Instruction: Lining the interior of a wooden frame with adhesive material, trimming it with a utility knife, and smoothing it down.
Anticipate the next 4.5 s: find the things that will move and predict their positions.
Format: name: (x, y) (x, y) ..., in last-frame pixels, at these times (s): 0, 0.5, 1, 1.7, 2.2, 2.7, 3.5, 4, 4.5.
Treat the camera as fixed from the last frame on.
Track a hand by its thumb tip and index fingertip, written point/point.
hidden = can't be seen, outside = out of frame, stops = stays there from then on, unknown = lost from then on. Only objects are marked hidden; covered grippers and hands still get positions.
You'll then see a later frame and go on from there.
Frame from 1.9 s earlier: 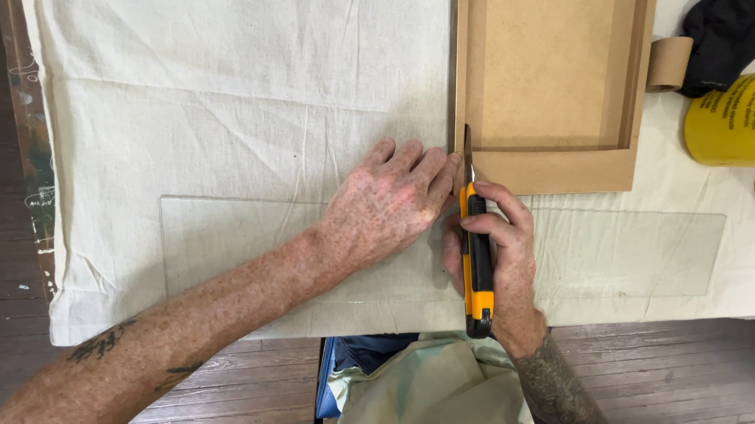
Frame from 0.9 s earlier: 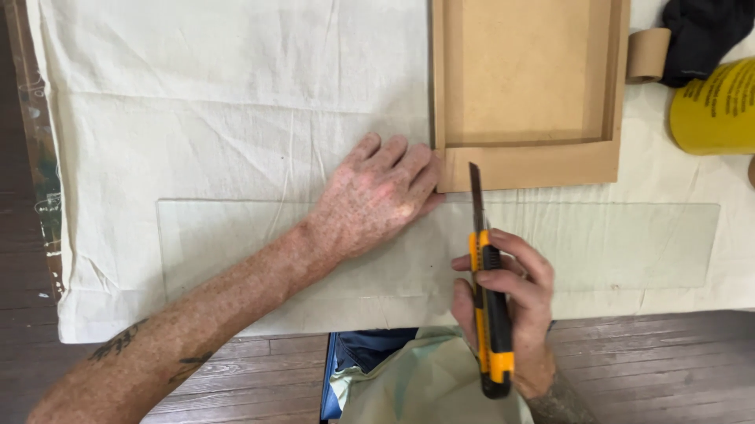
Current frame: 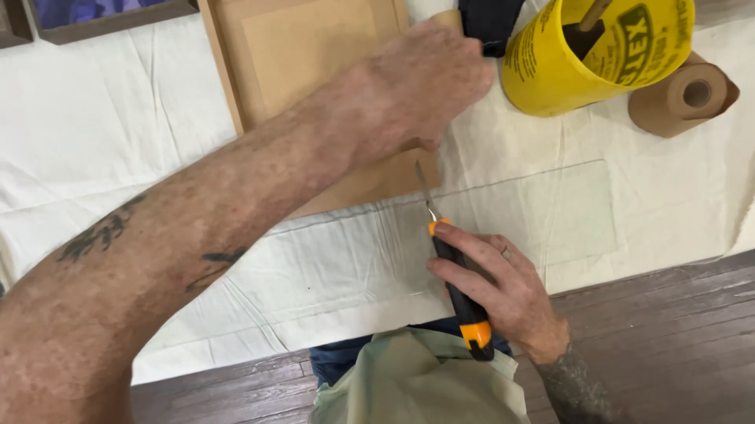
yellow and black utility knife: (458, 280) (452, 258) (459, 243) (459, 230) (461, 239) (466, 267) outside (690, 176) (690, 176)
left hand: (434, 142)/(460, 91) (483, 129)/(478, 108) (466, 128)/(473, 104) (491, 106)/(489, 80) (492, 101)/(492, 86) (490, 100)/(492, 85) (373, 172)/(369, 138) (270, 241)/(251, 227) (268, 225)/(258, 224)
right hand: (448, 267)/(435, 257) (450, 240)/(422, 223) (434, 234)/(434, 213) (424, 216)/(431, 196) (425, 235)/(436, 213) (430, 263)/(442, 244) (730, 245)/outside (557, 200)/(561, 183) (411, 189)/(403, 181)

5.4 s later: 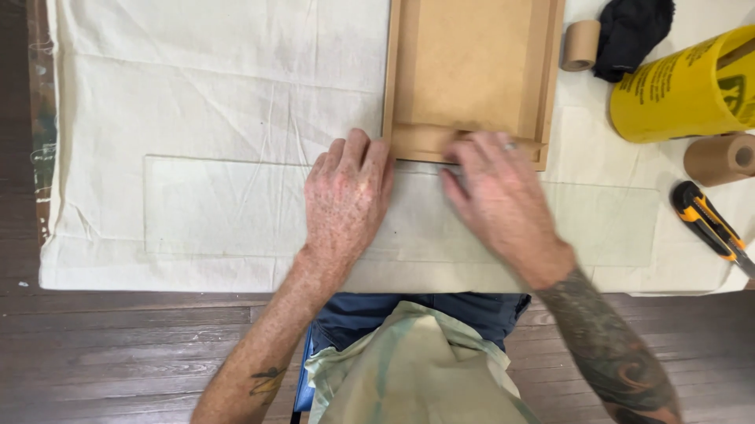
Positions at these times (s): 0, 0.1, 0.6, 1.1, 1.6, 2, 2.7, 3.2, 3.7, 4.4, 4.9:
black cloth: (632, 35) (632, 35) (632, 35) (632, 35) (632, 35) (632, 35) (632, 35) (632, 35) (632, 35) (631, 16) (556, 41)
left hand: (383, 160)/(381, 159) (387, 162)/(389, 162) (379, 162)/(389, 171) (373, 158)/(387, 171) (353, 165)/(383, 172) (363, 165)/(379, 179) (358, 169)/(381, 190) (371, 168)/(387, 178) (407, 175)/(394, 177) (423, 194)/(420, 160) (418, 235)/(405, 197)
right hand: (448, 178)/(450, 162) (490, 179)/(494, 162) (521, 177)/(530, 159) (523, 179)/(533, 164) (528, 189)/(549, 170) (523, 188)/(550, 173) (522, 189)/(544, 168) (518, 191)/(528, 166) (479, 192)/(485, 174) (628, 49)/(624, 58) (583, 57)/(560, 41)

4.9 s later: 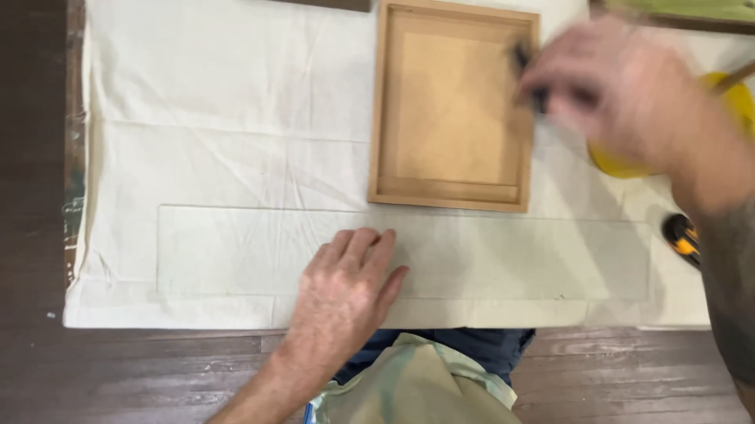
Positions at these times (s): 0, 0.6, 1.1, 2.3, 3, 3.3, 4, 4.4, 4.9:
black cloth: (533, 82) (458, 182) (388, 165) (369, 177) (370, 157) (368, 174) (391, 167) (399, 142) (473, 170)
left hand: (406, 269)/(391, 234) (438, 253)/(406, 203) (441, 252)/(405, 203) (449, 272)/(405, 208) (452, 276)/(406, 212) (450, 276)/(406, 211) (450, 274)/(404, 208) (449, 271)/(404, 211) (446, 265)/(403, 211)
right hand: (556, 99)/(534, 84) (482, 193)/(448, 187) (395, 162)/(380, 169) (398, 189)/(370, 189) (390, 178)/(373, 180) (392, 183)/(369, 187) (415, 184)/(385, 181) (390, 181)/(386, 185) (512, 194)/(473, 201)

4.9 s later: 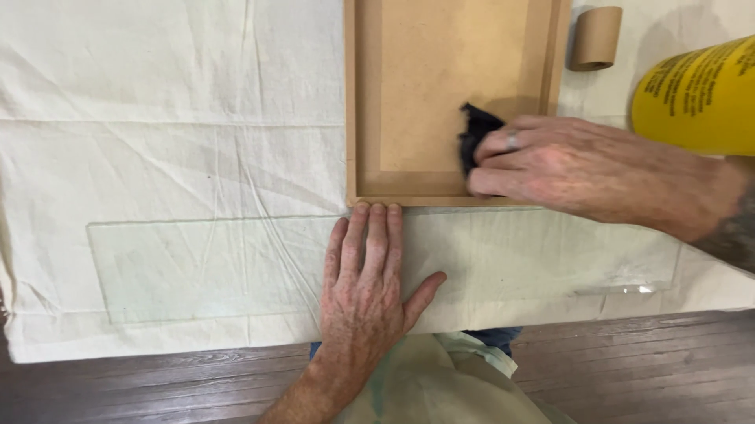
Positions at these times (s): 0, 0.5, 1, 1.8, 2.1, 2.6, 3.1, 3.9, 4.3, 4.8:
black cloth: (479, 141) (510, 118) (523, 101) (522, 138) (522, 133) (527, 102) (513, 116) (634, 233) (581, 250) (571, 240)
left hand: (446, 270)/(392, 208) (443, 269)/(393, 207) (430, 262)/(392, 211) (484, 210)/(469, 119) (485, 208)/(465, 118) (483, 208)/(467, 119) (485, 207)/(464, 118) (493, 226)/(491, 177) (491, 219)/(523, 185) (497, 204)/(506, 201)
right hand: (528, 178)/(479, 189) (548, 159)/(508, 168) (535, 144)/(496, 140) (522, 187)/(507, 176) (522, 188)/(511, 185) (525, 161)/(493, 162) (533, 168)/(498, 165) (634, 203)/(652, 180) (565, 241)/(587, 210) (561, 242)/(577, 198)

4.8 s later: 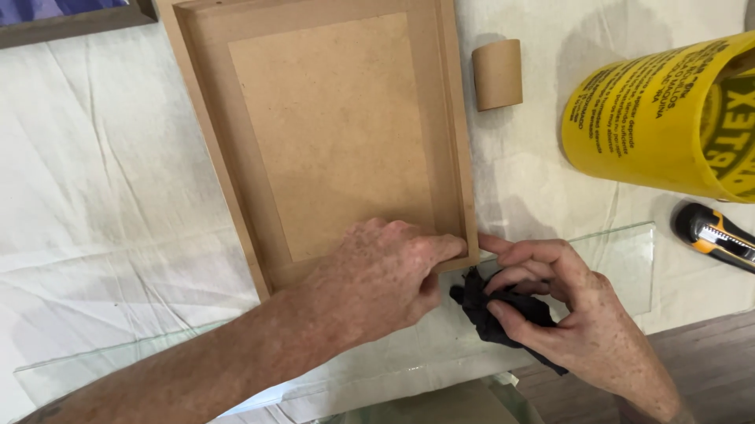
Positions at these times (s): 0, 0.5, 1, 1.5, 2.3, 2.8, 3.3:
black cloth: (504, 311) (498, 312) (444, 280) (459, 248) (455, 237) (490, 370) (430, 272)
left hand: (425, 275)/(434, 268) (433, 275)/(440, 267) (436, 314)/(453, 274) (444, 256)/(449, 256) (428, 253)/(450, 241) (462, 368)/(463, 331) (283, 336)/(250, 306)
right hand: (497, 309)/(503, 264) (494, 314)/(500, 263) (520, 314)/(551, 283) (480, 284)/(495, 191) (479, 275)/(494, 191) (481, 372)/(498, 284) (452, 280)/(434, 273)

